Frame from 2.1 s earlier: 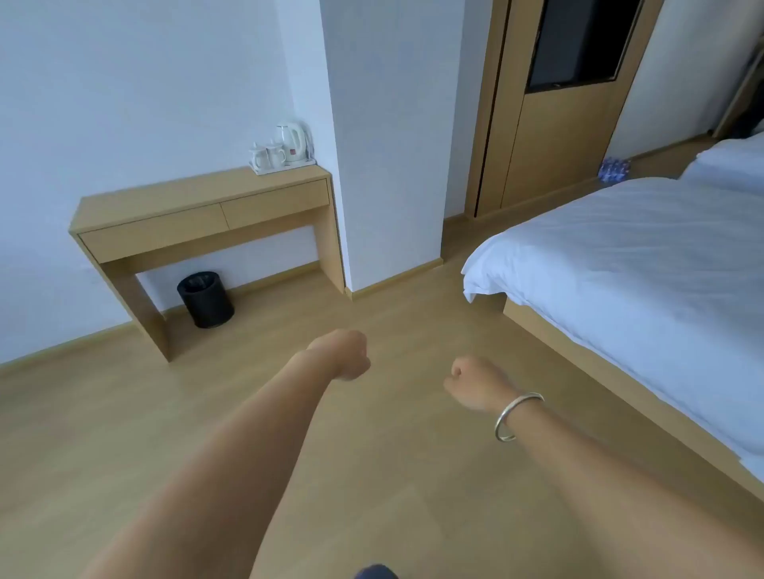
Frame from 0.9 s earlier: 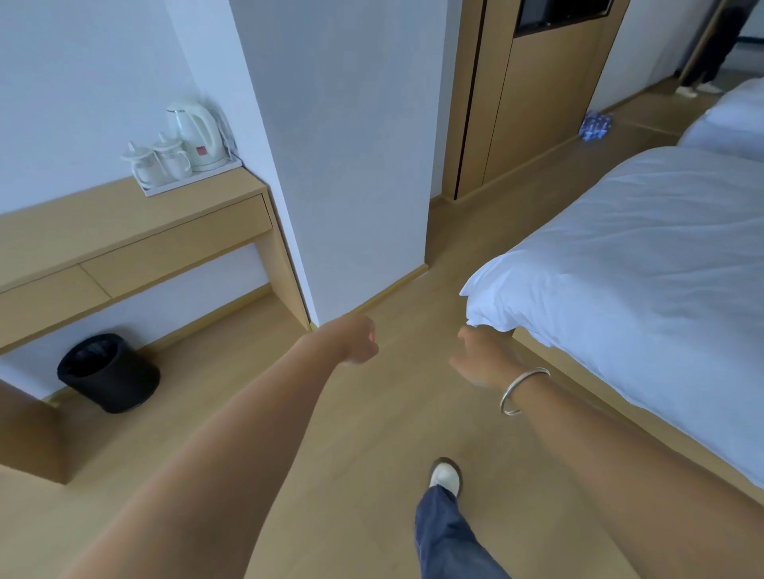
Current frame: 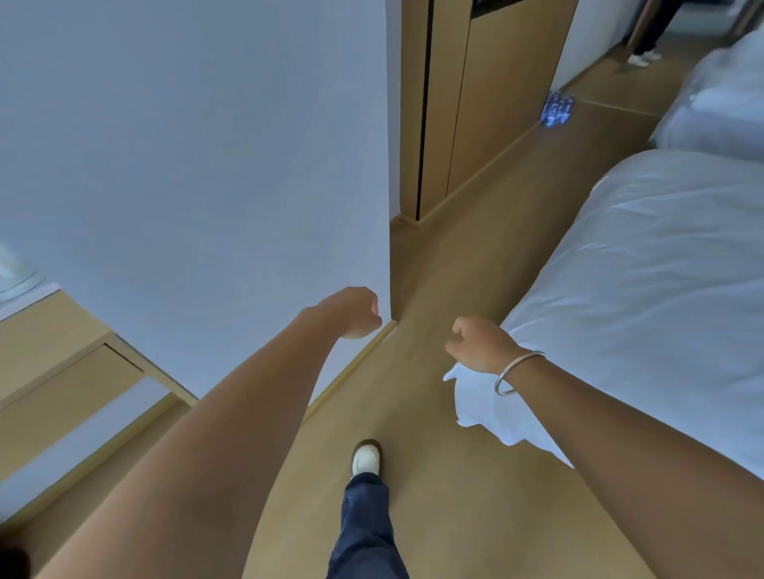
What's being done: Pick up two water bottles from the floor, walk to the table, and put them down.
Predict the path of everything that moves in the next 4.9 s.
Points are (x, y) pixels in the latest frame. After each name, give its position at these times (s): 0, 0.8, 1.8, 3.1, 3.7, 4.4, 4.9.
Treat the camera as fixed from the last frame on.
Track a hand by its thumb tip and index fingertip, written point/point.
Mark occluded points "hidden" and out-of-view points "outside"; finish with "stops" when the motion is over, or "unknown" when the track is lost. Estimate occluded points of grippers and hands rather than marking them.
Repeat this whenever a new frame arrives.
left hand: (372, 313)/(374, 309) (424, 175)/(424, 176) (512, 106)/(511, 111) (573, 50)/(573, 51) (584, 47)/(584, 47) (582, 37)/(584, 33) (596, 28)/(597, 27)
right hand: (453, 340)/(458, 340) (470, 194)/(473, 200) (538, 126)/(539, 133) (595, 66)/(595, 71) (602, 58)/(602, 64) (602, 41)/(602, 46) (613, 37)/(612, 42)

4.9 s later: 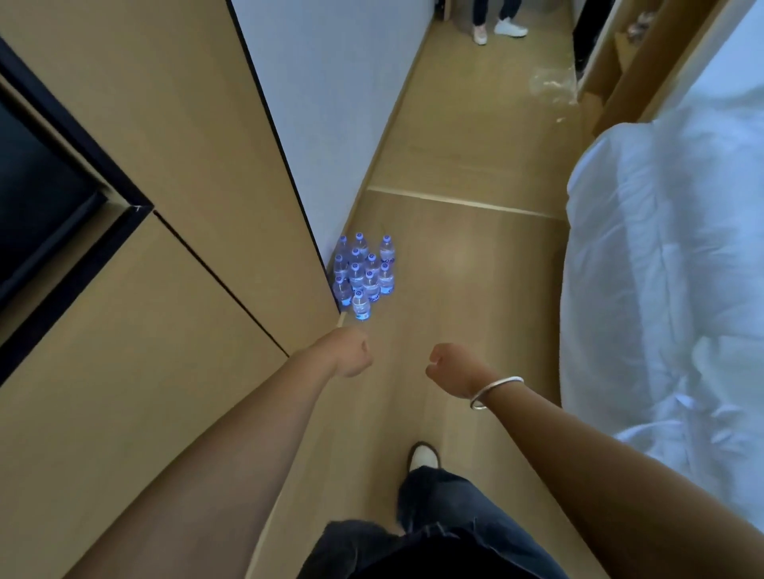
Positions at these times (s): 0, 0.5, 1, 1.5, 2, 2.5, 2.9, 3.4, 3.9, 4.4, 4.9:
water bottle with blue cap: (362, 304) (362, 304) (362, 304) (362, 304) (362, 304) (359, 305) (370, 306) (380, 296) (386, 292) (397, 396) outside
water bottle with blue cap: (386, 279) (386, 279) (386, 279) (386, 279) (386, 279) (386, 279) (392, 280) (400, 271) (383, 241) (356, 308) outside
left hand: (360, 354)/(358, 363) (375, 277)/(373, 275) (381, 240)/(380, 241) (376, 270)/(371, 268) (376, 301)/(351, 307) (368, 298)/(354, 302) (379, 300)/(365, 302) (387, 286)/(376, 292) (393, 280)/(371, 293) (391, 401)/(393, 434) outside
right hand: (429, 366)/(432, 360) (438, 285)/(440, 284) (428, 223)/(430, 225) (408, 243)/(408, 247) (388, 275)/(394, 267) (382, 285)/(384, 273) (390, 284)/(388, 273) (402, 272)/(396, 265) (387, 244)/(375, 230) (379, 301)/(342, 314) outside

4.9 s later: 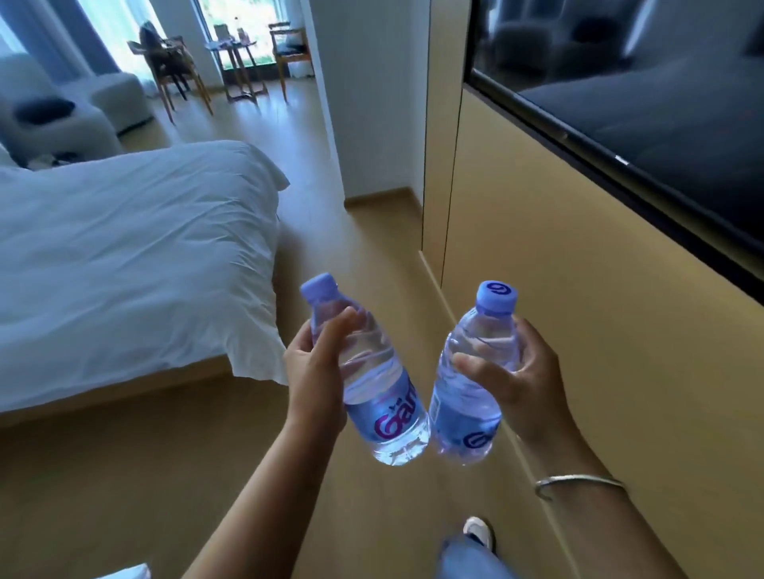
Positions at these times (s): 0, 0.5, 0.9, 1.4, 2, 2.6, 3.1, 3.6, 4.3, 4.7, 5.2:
water bottle with blue cap: (370, 374) (367, 215) (351, 172) (283, 113) (260, 98) (244, 57) (228, 36) (243, 33) (248, 25) (239, 23) (250, 21)
water bottle with blue cap: (475, 374) (421, 198) (393, 161) (324, 107) (297, 89) (276, 53) (256, 38) (266, 37) (269, 30) (259, 21) (269, 22)
left hand: (358, 319)/(362, 315) (364, 178)/(361, 183) (354, 146)/(350, 151) (289, 99)/(286, 94) (264, 87)/(260, 84) (245, 46)/(243, 50) (229, 27)/(226, 29) (245, 27)/(242, 27) (250, 21)/(247, 20) (244, 21)/(239, 17) (254, 20)/(251, 16)
right hand: (458, 367)/(467, 339) (406, 188)/(415, 175) (378, 158)/(388, 146) (310, 100)/(322, 97) (285, 87)/(293, 78) (266, 55)/(271, 42) (249, 36)/(254, 30) (258, 33)/(264, 31) (262, 28)/(267, 25) (253, 18)/(258, 16) (264, 19)/(269, 18)

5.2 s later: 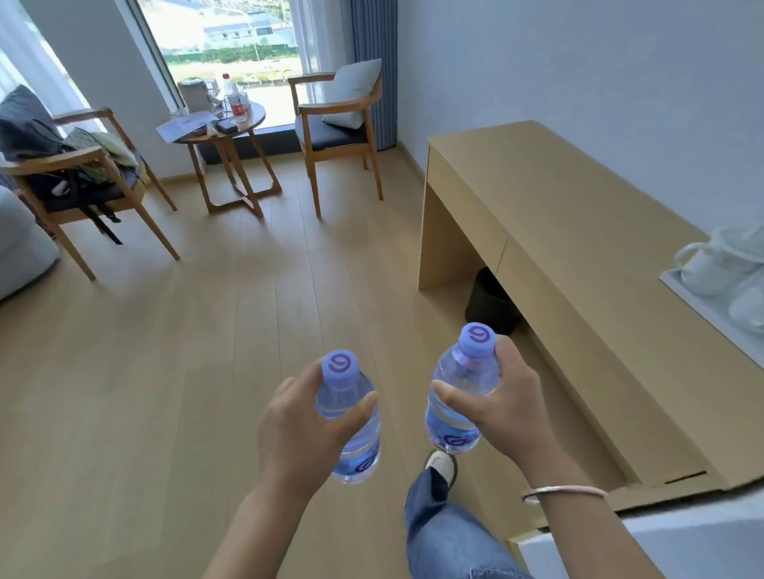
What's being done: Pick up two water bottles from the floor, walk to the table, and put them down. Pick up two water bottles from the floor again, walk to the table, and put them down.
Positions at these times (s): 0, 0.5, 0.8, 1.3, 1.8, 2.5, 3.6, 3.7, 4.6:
water bottle with blue cap: (349, 418) (444, 223) (490, 180) (534, 115) (562, 123) (565, 134) hidden hidden hidden
water bottle with blue cap: (462, 389) (506, 220) (543, 190) (567, 141) (582, 142) (592, 150) hidden hidden hidden
left hand: (377, 399)/(354, 381) (463, 221)/(455, 199) (508, 176)/(505, 162) (546, 114)/(550, 103) (577, 119)/(576, 113) (564, 148)/(561, 128) (533, 395)/(562, 417) (525, 429)/(554, 455) outside
right hand: (436, 387)/(464, 359) (486, 214)/(508, 192) (524, 181)/(551, 169) (551, 134)/(578, 125) (570, 130)/(596, 129) (577, 157)/(601, 167) (461, 493)/(471, 524) (449, 527)/(457, 561) outside

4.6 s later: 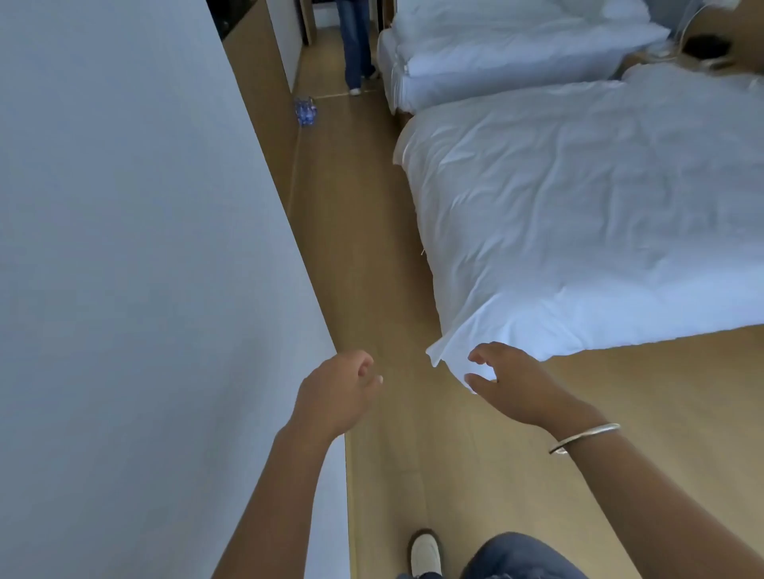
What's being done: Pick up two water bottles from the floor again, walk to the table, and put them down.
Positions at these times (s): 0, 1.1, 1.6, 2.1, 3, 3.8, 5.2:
left hand: (377, 368)/(371, 356) (369, 154)/(364, 155) (349, 113)/(346, 116) (338, 96)/(336, 99) (352, 56)/(350, 60) (324, 42)/(322, 45) (304, 26)/(304, 30)
right hand: (464, 369)/(465, 356) (418, 161)/(420, 160) (385, 117)/(388, 119) (367, 95)/(371, 99) (374, 54)/(374, 57) (341, 39)/(342, 43) (315, 20)/(316, 23)

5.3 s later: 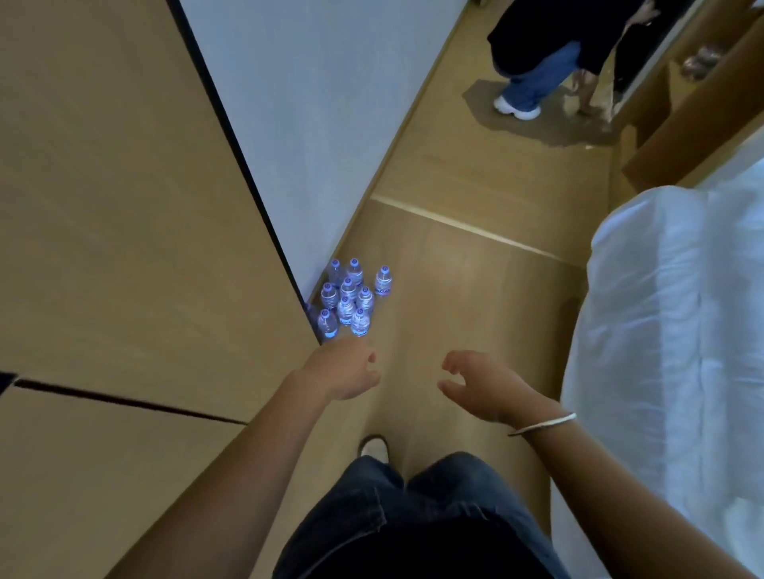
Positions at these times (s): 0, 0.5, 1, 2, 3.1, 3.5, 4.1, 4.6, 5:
water bottle with blue cap: (361, 322) (361, 322) (361, 322) (361, 322) (382, 311) (396, 325) outside outside hidden
water bottle with blue cap: (365, 298) (365, 298) (365, 298) (364, 299) (389, 282) (393, 272) outside outside hidden
left hand: (373, 369)/(371, 356) (377, 300)/(372, 301) (390, 292)/(377, 292) (373, 313)/(352, 320) (395, 300)/(378, 303) (419, 308)/(386, 317) outside outside unknown
right hand: (436, 376)/(438, 359) (430, 286)/(433, 289) (417, 259)/(415, 260) (363, 307)/(361, 292) (393, 292)/(383, 277) (405, 285)/(379, 269) outside outside unknown

